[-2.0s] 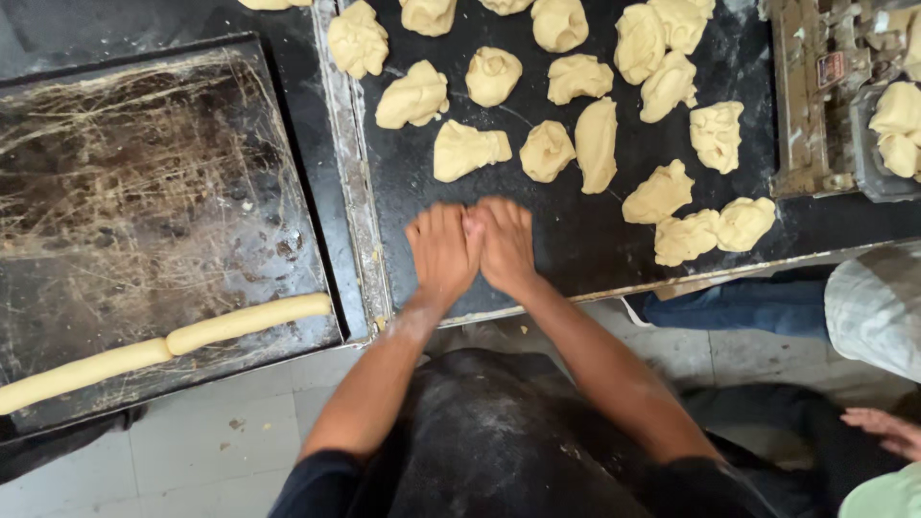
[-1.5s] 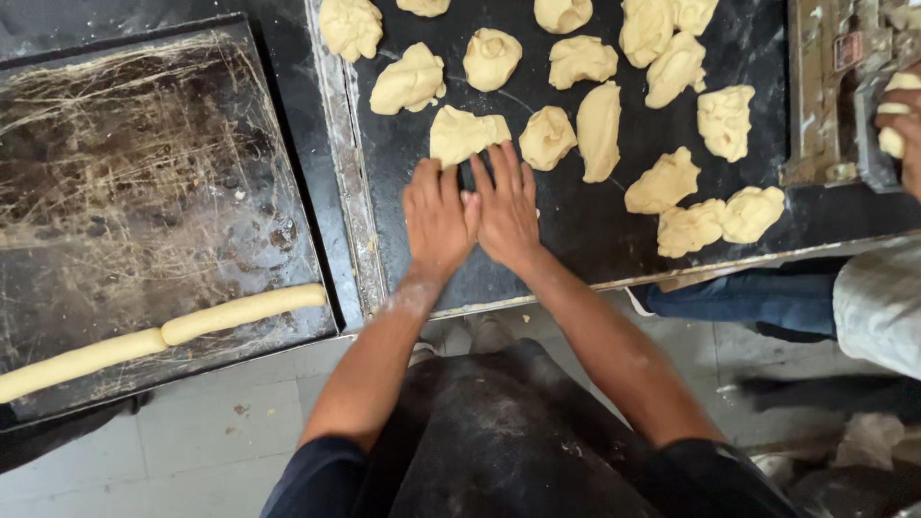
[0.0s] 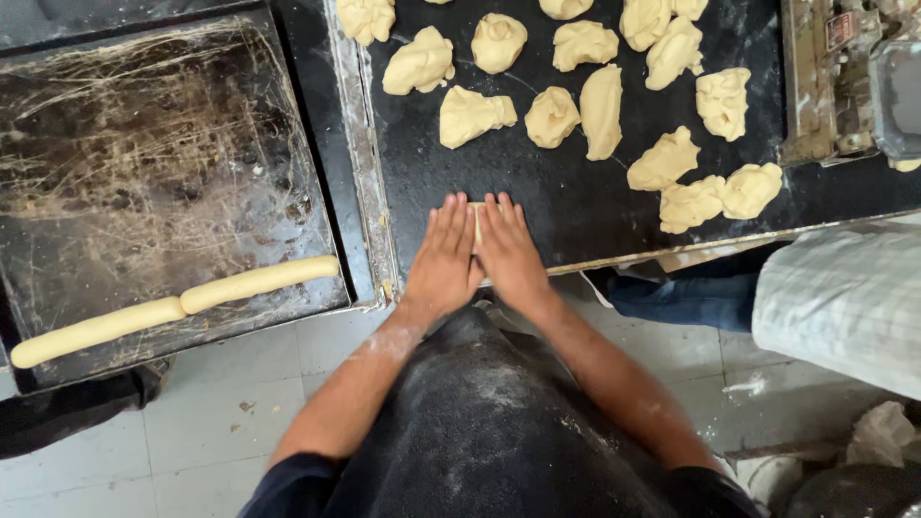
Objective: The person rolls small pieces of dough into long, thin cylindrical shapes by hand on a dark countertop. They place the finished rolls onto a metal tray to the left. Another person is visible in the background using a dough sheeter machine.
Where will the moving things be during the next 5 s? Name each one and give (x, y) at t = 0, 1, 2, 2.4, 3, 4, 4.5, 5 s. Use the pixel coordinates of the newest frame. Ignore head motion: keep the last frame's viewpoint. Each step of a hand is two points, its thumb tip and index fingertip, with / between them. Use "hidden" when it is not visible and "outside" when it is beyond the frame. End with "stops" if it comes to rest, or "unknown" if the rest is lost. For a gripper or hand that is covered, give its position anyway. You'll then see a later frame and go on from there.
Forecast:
pale yellow dough piece: (475, 230) (472, 237) (455, 231) (453, 225) (476, 207) (471, 201) (488, 241) (489, 242)
left hand: (472, 254)/(466, 213) (467, 246)/(466, 224) (343, 240)/(349, 219) (436, 175)/(428, 145) (487, 170)/(456, 119) (482, 170)/(464, 119) (475, 257)/(458, 204) (446, 259)/(441, 222)
right hand: (481, 247)/(486, 213) (478, 231)/(476, 223) (388, 202)/(392, 169) (467, 180)/(473, 149) (478, 172)/(493, 134) (473, 169)/(488, 124) (502, 256)/(517, 215) (519, 266)/(537, 232)

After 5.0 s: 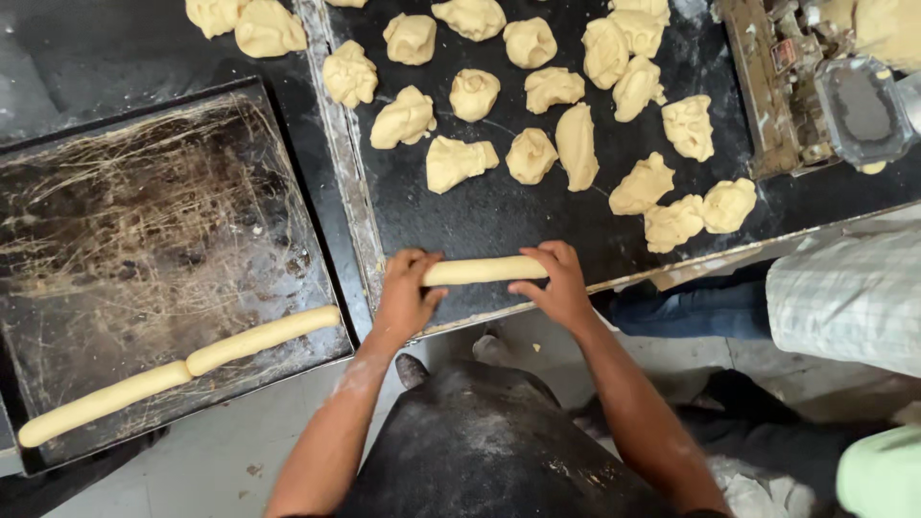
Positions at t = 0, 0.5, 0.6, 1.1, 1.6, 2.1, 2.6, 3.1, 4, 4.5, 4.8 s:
pale yellow dough piece: (485, 269) (475, 278) (474, 251) (471, 239) (485, 261) (433, 304) (345, 310) (190, 308) (204, 290) (226, 291) (226, 291)
pale yellow dough lump: hidden hidden hidden hidden hidden hidden hidden (490, 255) (490, 255) (538, 216) (667, 143)
left hand: (445, 289)/(437, 254) (480, 273)/(457, 228) (477, 221)/(444, 181) (479, 215)/(445, 175) (473, 280)/(444, 237) (399, 332)/(385, 288) (324, 332)/(309, 299) (184, 334)/(177, 303) (194, 321)/(167, 276) (332, 280)/(321, 256) (405, 288)/(394, 266)
right hand: (516, 290)/(530, 255) (479, 276)/(480, 233) (476, 226)/(479, 189) (468, 223)/(476, 180) (512, 268)/(521, 228) (479, 318)/(486, 278) (409, 301)/(400, 265) (269, 302)/(259, 269) (292, 297)/(287, 254) (527, 221)/(547, 200) (651, 158)/(674, 134)

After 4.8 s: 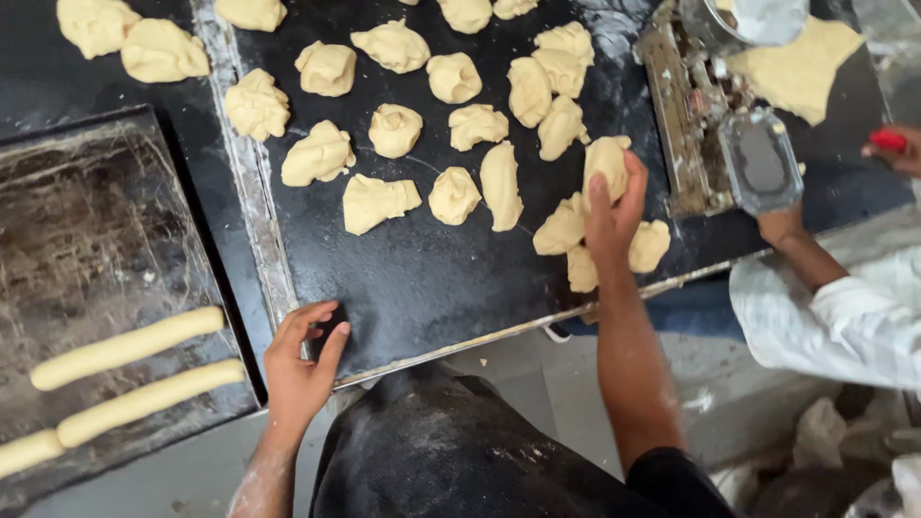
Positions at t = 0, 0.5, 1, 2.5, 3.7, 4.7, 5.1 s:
pale yellow dough piece: (453, 196) (455, 190) (446, 281) (438, 300) (442, 245) (462, 316) (443, 312)
left hand: (344, 325)/(333, 303) (378, 356)/(365, 337) (342, 375)/(332, 353) (441, 239)/(407, 202) (446, 231)/(431, 213) (418, 319)/(411, 309) (401, 311)/(393, 293)
right hand: (590, 183)/(611, 159) (443, 212)/(450, 169) (439, 305)/(434, 264) (439, 236)/(451, 200) (437, 229)/(444, 201) (500, 311)/(507, 295) (475, 296)/(486, 278)

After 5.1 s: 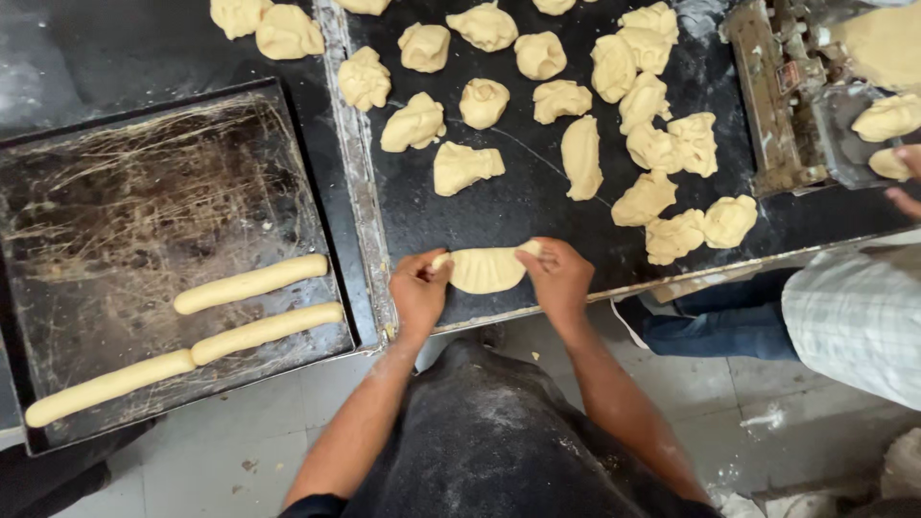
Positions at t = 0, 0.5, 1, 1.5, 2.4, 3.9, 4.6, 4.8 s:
pale yellow dough piece: (486, 269) (485, 255) (481, 256) (477, 266) (476, 240) (483, 222) (485, 253) (481, 251)
left hand: (448, 264)/(441, 248) (479, 238)/(475, 233) (477, 218)/(471, 222) (471, 310)/(474, 277) (368, 240)/(378, 231) (492, 205)/(471, 160) (497, 272)/(477, 222) (429, 245)/(428, 213)
right hand: (518, 257)/(531, 241) (489, 238)/(487, 229) (478, 212)/(483, 217) (481, 302)/(482, 282) (411, 219)/(416, 177) (478, 204)/(490, 165) (487, 270)/(498, 228) (546, 248)/(542, 220)

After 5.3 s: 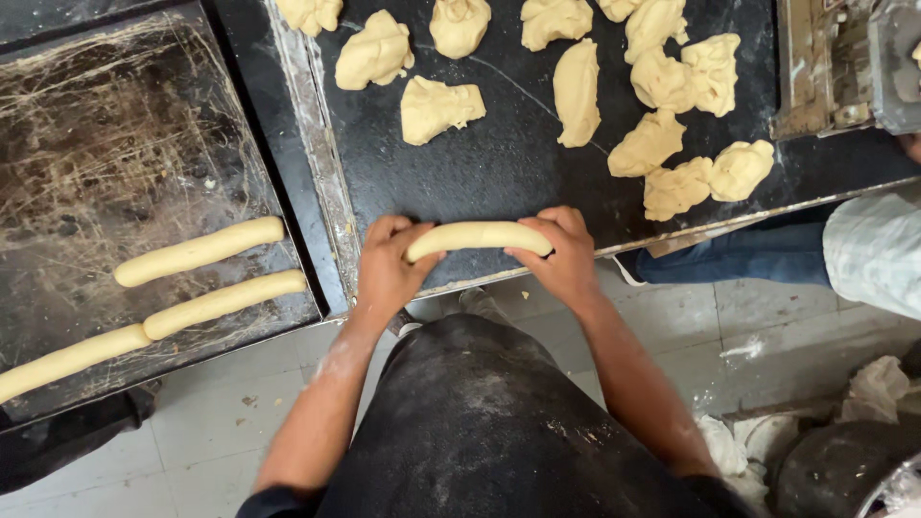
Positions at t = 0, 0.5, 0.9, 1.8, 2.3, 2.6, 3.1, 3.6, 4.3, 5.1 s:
pale yellow dough piece: (479, 235) (448, 207) (457, 246) (448, 239) (428, 264) (251, 282) (104, 288) (111, 294) (36, 311) (25, 304)
pale yellow dough piece: (437, 108) (437, 108) (437, 108) (437, 108) (437, 108) (437, 108) (437, 108) (437, 108) (437, 108) (474, 152)
left hand: (441, 255)/(429, 224) (449, 164)/(408, 119) (466, 228)/(428, 181) (377, 253)/(364, 214) (370, 305)/(358, 280) (156, 353)/(132, 319) outside outside (96, 302)/(46, 244) (361, 294)/(341, 260)
right hand: (506, 250)/(519, 220) (442, 164)/(455, 118) (446, 228)/(454, 181) (508, 243)/(520, 202) (441, 284)/(433, 244) (242, 305)/(213, 267) (79, 301)/(54, 270) (86, 305)/(58, 278) (303, 240)/(306, 214) (475, 147)/(458, 108)

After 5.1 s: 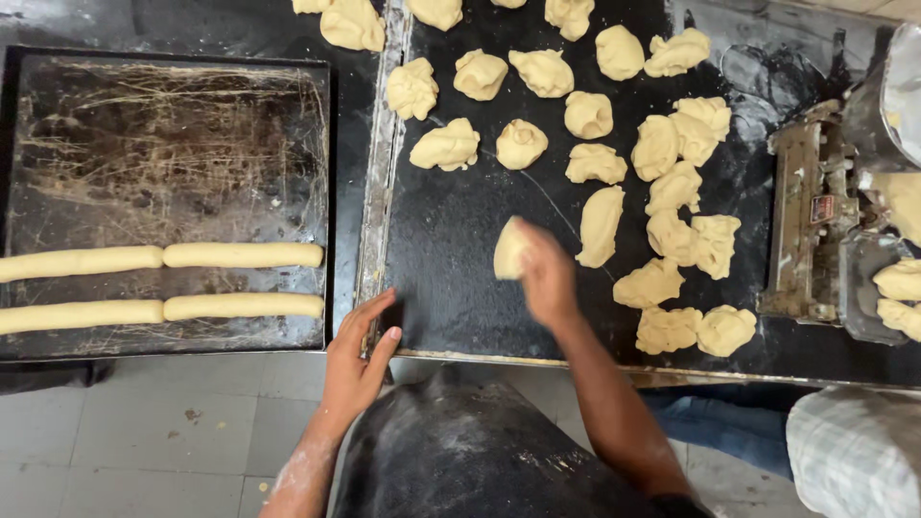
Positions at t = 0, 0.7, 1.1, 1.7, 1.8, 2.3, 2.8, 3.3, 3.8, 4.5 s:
pale yellow dough piece: (512, 249) (494, 306) (498, 325) (496, 311) (492, 315) (487, 291) (486, 237) (483, 287) stops
left hand: (398, 329)/(393, 295) (403, 343)/(414, 324) (445, 318)/(502, 281) (520, 242)/(496, 204) (511, 251)/(484, 211) (504, 292)/(490, 249) (499, 219)/(486, 220) (490, 315)/(486, 266) (453, 285)/(440, 271) (464, 289)/(466, 268)
right hand: (523, 243)/(517, 211) (476, 292)/(495, 288) (485, 341)/(487, 317) (496, 270)/(505, 253) (501, 256)/(525, 226) (491, 296)/(497, 264) (494, 219)/(496, 225) (482, 312)/(492, 266) (534, 307)/(550, 294) (509, 295)/(518, 278)

